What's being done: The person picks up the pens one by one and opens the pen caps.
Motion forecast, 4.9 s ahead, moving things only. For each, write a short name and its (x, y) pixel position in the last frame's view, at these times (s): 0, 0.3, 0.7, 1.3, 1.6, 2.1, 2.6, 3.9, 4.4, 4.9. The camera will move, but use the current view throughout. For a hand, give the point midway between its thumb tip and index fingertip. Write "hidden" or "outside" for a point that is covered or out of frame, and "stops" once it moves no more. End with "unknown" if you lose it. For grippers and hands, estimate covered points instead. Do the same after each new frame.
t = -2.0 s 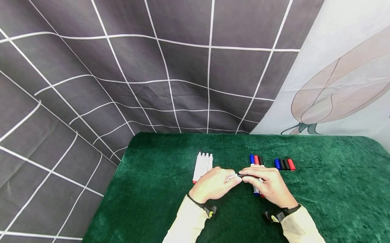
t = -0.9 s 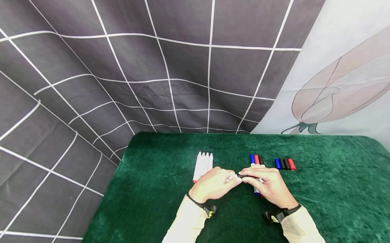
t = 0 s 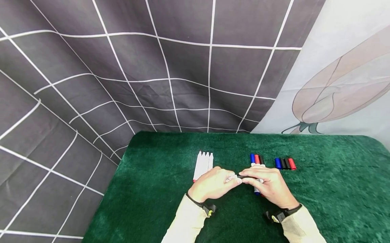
white marker with black ink: (230, 178) (229, 177) (230, 177) (228, 176) (226, 175) (225, 169) (209, 158) (192, 158) stops
black marker cap: (242, 176) (242, 177) (242, 177) (243, 175) (245, 172) (250, 166) (257, 162) (286, 154) (295, 158) (299, 161)
left hand: (238, 185) (238, 186) (238, 186) (236, 184) (233, 183) (227, 175) (215, 159) (195, 157) (194, 159) (195, 163)
right hand: (245, 179) (245, 179) (245, 180) (246, 177) (248, 173) (255, 167) (260, 159) (292, 155) (302, 159) (307, 162)

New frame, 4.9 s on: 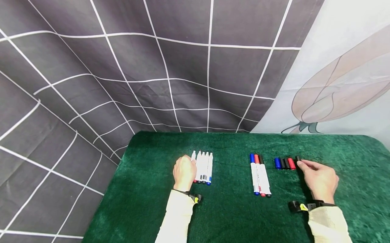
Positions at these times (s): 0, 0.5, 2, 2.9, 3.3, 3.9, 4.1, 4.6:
white marker with blue ink: (255, 178) (255, 178) (255, 178) (255, 178) (255, 178) (253, 178) (252, 177) (242, 174)
left hand: (195, 163) (195, 163) (195, 159) (235, 164) (252, 180) (261, 191) (261, 191) (249, 187)
right hand: (307, 161) (304, 162) (304, 162) (290, 157) (286, 157) (282, 156) stops

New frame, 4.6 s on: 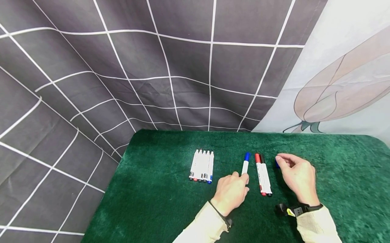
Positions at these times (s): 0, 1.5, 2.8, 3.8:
blue marker cap: (247, 157) (263, 161) (250, 169) (249, 170)
left hand: (249, 186) (233, 174) (249, 170) (247, 174)
right hand: (282, 156) (264, 158) (253, 167) (253, 169)

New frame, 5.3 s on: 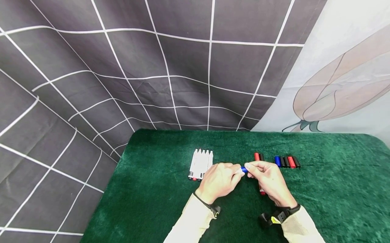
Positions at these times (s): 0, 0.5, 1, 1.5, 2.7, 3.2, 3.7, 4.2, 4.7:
white marker with blue ink: (236, 172) (235, 172) (233, 171) (233, 171) (230, 168) (230, 167) (225, 160) (211, 154) (198, 151)
blue marker cap: (245, 169) (244, 170) (243, 169) (244, 168) (243, 162) (247, 160) (255, 156) (266, 153) (284, 150)
left hand: (242, 176) (241, 176) (241, 177) (241, 177) (238, 173) (240, 170) (232, 159) (216, 152) (202, 150)
right hand: (248, 167) (248, 167) (248, 167) (247, 167) (245, 163) (249, 159) (257, 151) (273, 152) (290, 151)

